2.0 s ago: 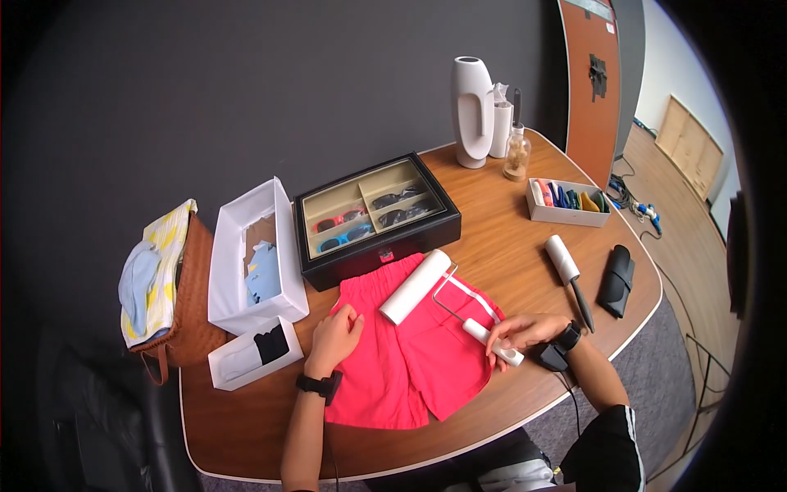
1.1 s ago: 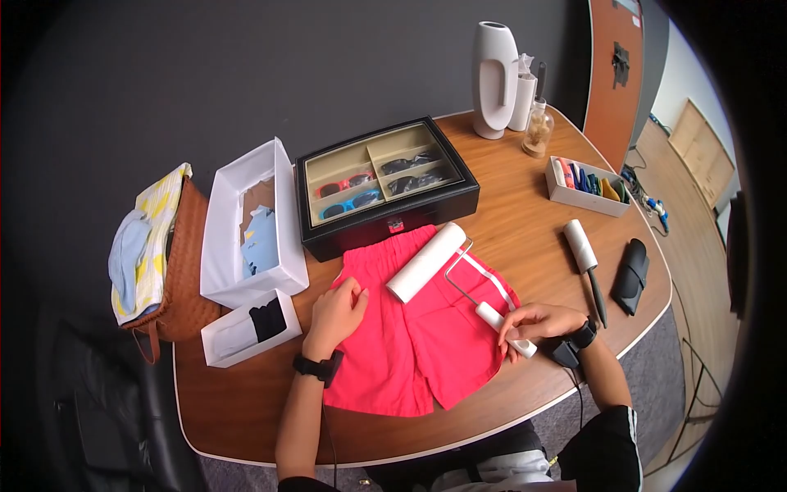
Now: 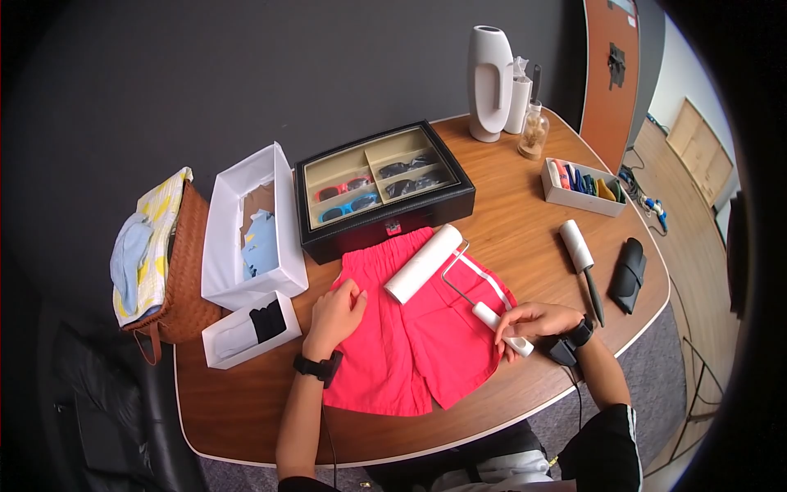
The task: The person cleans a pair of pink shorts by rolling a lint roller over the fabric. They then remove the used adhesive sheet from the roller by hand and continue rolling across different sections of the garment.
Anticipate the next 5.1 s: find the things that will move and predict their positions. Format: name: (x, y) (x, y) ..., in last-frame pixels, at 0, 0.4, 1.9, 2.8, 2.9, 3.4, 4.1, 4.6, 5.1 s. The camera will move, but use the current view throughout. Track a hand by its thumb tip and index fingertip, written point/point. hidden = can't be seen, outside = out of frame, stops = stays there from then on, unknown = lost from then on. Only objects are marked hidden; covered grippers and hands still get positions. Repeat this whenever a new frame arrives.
large white lint roller: (433, 268) (433, 268) (432, 268) (444, 274) (451, 281) (443, 276) (441, 279) (437, 277) (443, 283)
right hand: (508, 332)/(497, 343) (507, 333)/(497, 343) (506, 332)/(497, 343) (518, 331)/(500, 331) (523, 340)/(505, 337) (520, 334)/(506, 343) (521, 328)/(504, 337) (517, 331)/(497, 338) (516, 336)/(497, 346)

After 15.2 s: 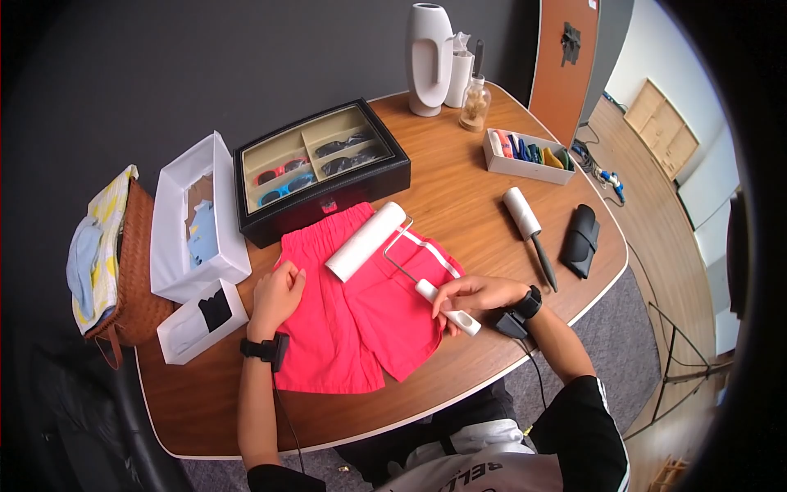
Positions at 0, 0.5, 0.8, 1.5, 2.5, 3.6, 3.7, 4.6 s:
large white lint roller: (375, 245) (374, 244) (373, 244) (373, 244) (377, 243) (387, 248) (390, 252) (390, 266)
left hand: (304, 271)/(293, 281) (302, 270)/(292, 281) (301, 270)/(292, 280) (301, 270)/(292, 279) (302, 270)/(292, 281) (306, 277)/(296, 283) (309, 286)/(299, 285) (310, 299)/(298, 300)

